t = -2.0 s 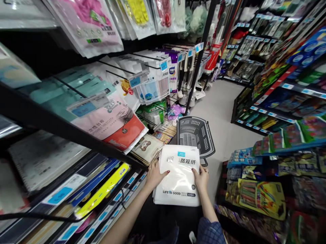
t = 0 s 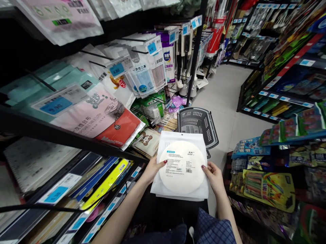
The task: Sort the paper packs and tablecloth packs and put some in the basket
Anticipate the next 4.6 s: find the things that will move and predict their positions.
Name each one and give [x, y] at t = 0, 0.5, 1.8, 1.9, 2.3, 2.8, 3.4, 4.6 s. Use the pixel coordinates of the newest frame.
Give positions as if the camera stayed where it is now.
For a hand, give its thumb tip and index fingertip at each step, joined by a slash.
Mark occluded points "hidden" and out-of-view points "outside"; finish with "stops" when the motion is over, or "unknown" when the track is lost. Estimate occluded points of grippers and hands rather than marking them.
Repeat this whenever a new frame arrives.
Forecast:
white steamer paper pack: [181, 165] [182, 165] [164, 158] [169, 163] hidden hidden hidden hidden
white steamer paper pack: hidden hidden [212, 178] [205, 176] [182, 169] [180, 167] [182, 162] [183, 159]
left hand: [167, 161]/[169, 154] [169, 161]/[169, 155] [153, 160]/[141, 143] [160, 164]/[158, 150] [166, 164]/[169, 163] [168, 166]/[170, 153] [167, 156]/[160, 140] [168, 159]/[162, 141]
right hand: [203, 166]/[202, 166] [205, 167]/[204, 167] [222, 176]/[223, 176] unknown

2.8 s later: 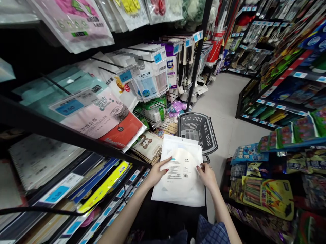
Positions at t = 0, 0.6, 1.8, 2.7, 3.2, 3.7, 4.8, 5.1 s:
white steamer paper pack: [180, 171] [183, 165] [183, 163] [157, 163] [161, 164] hidden hidden hidden
white steamer paper pack: hidden hidden hidden [190, 176] [200, 171] [184, 172] [182, 167] [182, 168]
left hand: [169, 170]/[170, 156] [168, 159]/[162, 143] [169, 162]/[164, 144] [147, 165]/[150, 157] [151, 166]/[155, 159] [160, 166]/[166, 165] [165, 169]/[167, 160] [168, 172]/[170, 161]
right hand: [198, 166]/[201, 164] [201, 167]/[199, 162] [201, 166]/[199, 159] [205, 174]/[207, 172] [221, 168]/[221, 171] [167, 165]/[167, 165] [204, 163]/[203, 156] [203, 162]/[202, 157]

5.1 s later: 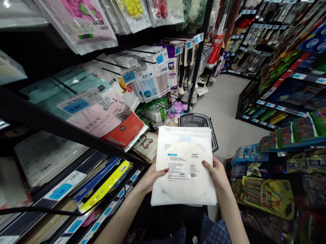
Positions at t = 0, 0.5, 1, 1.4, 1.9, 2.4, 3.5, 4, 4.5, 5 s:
white steamer paper pack: [183, 167] [182, 166] [162, 161] [164, 162] [165, 163] hidden hidden hidden hidden hidden
white steamer paper pack: hidden hidden [189, 180] [193, 180] [201, 179] [183, 172] [167, 167] [166, 157] [170, 160] [169, 161]
white steamer paper pack: hidden hidden hidden hidden hidden hidden [193, 180] [194, 185] [197, 189] [227, 188]
left hand: [169, 170]/[171, 160] [167, 170]/[170, 160] [150, 166]/[151, 157] [152, 166]/[154, 156] [151, 167]/[151, 155] [161, 168]/[165, 166] [157, 170]/[158, 164] [152, 164]/[153, 153] [155, 167]/[158, 156] [157, 167]/[160, 160]
right hand: [204, 161]/[203, 156] [205, 160]/[202, 157] [198, 172]/[204, 173] [203, 171]/[205, 175] [214, 171]/[217, 177] [167, 164]/[167, 166] [197, 170]/[204, 167] [201, 172]/[204, 173] [203, 174]/[204, 173] [240, 178]/[238, 180]

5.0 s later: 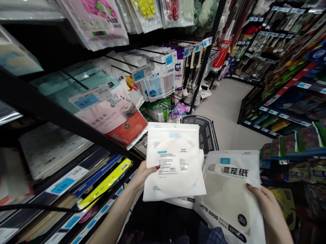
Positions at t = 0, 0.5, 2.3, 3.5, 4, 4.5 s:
white steamer paper pack: [230, 193] [186, 178] [178, 156] [177, 159] hidden hidden
white steamer paper pack: [182, 202] hidden [189, 200] [219, 191] [192, 182] [182, 179]
left hand: [160, 167]/[163, 160] [169, 169]/[174, 169] [162, 161]/[164, 152] [162, 163]/[164, 156] [172, 173]/[174, 171] [172, 178]/[174, 173]
right hand: [244, 184]/[241, 186] [174, 165]/[174, 169] [206, 179]/[204, 179] [232, 182]/[229, 179] [180, 169]/[179, 173] [188, 168]/[187, 166]

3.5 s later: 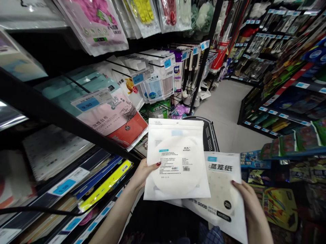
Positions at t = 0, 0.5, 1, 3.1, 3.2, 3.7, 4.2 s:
white steamer paper pack: [218, 191] [191, 182] [181, 179] [178, 165] [178, 165] [184, 173] hidden
white steamer paper pack: hidden hidden hidden [207, 212] [212, 208] [231, 194] [195, 182]
left hand: [161, 164]/[163, 156] [171, 174]/[174, 172] [171, 179]/[174, 173] [161, 167]/[163, 155] [160, 167]/[163, 155] [175, 175]/[177, 167] [173, 168]/[177, 170]
right hand: [231, 182]/[228, 179] [179, 170]/[179, 173] [187, 168]/[187, 166] [215, 180]/[214, 178] [219, 181]/[218, 179] [235, 183]/[237, 178] [188, 179]/[196, 167]

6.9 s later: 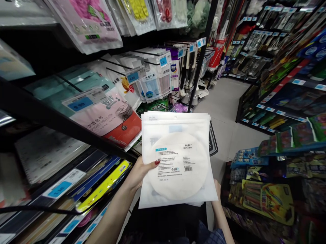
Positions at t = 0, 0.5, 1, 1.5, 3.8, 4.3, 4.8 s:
white steamer paper pack: [177, 161] [153, 144] [180, 172] hidden hidden hidden hidden
white steamer paper pack: [196, 203] [194, 180] [217, 172] [183, 174] [177, 157] [177, 157] [183, 176]
left hand: [160, 162]/[161, 150] [142, 153]/[141, 143] [169, 172]/[171, 167] [168, 169]/[172, 168] [160, 157]/[160, 149] [159, 157]/[160, 148] [173, 174]/[174, 165]
right hand: [206, 178]/[204, 180] [214, 179]/[212, 180] [208, 175]/[208, 176] [162, 181]/[160, 179] unknown

